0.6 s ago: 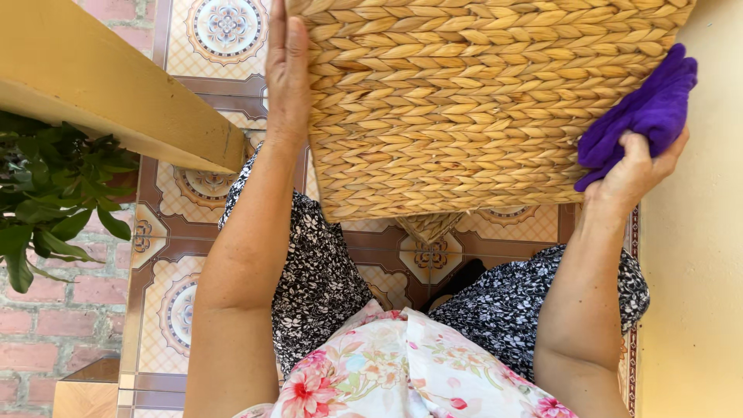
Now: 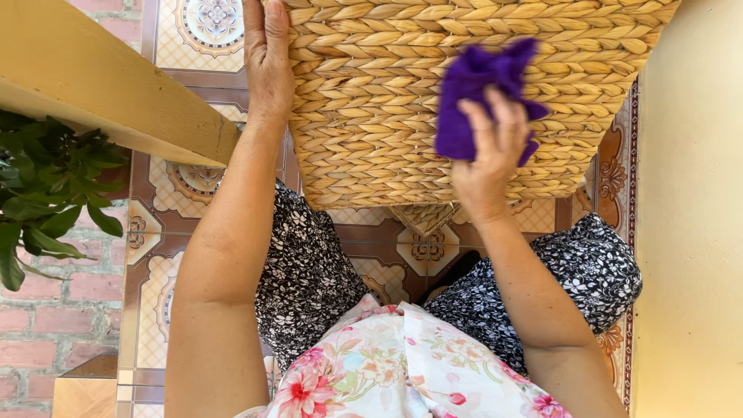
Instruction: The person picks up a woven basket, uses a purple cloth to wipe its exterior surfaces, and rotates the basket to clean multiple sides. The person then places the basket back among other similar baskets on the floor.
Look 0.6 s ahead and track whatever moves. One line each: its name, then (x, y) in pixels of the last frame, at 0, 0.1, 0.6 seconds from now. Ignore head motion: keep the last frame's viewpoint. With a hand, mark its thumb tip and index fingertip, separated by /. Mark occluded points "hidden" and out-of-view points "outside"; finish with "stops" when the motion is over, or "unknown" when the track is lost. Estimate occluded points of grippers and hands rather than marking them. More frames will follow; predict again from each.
purple cloth: (484, 99) (471, 97) (606, 103)
left hand: (274, 14)/outside (276, 12)/outside outside
right hand: (468, 133)/(475, 107) (458, 143)/(452, 115) (578, 133)/(597, 105)

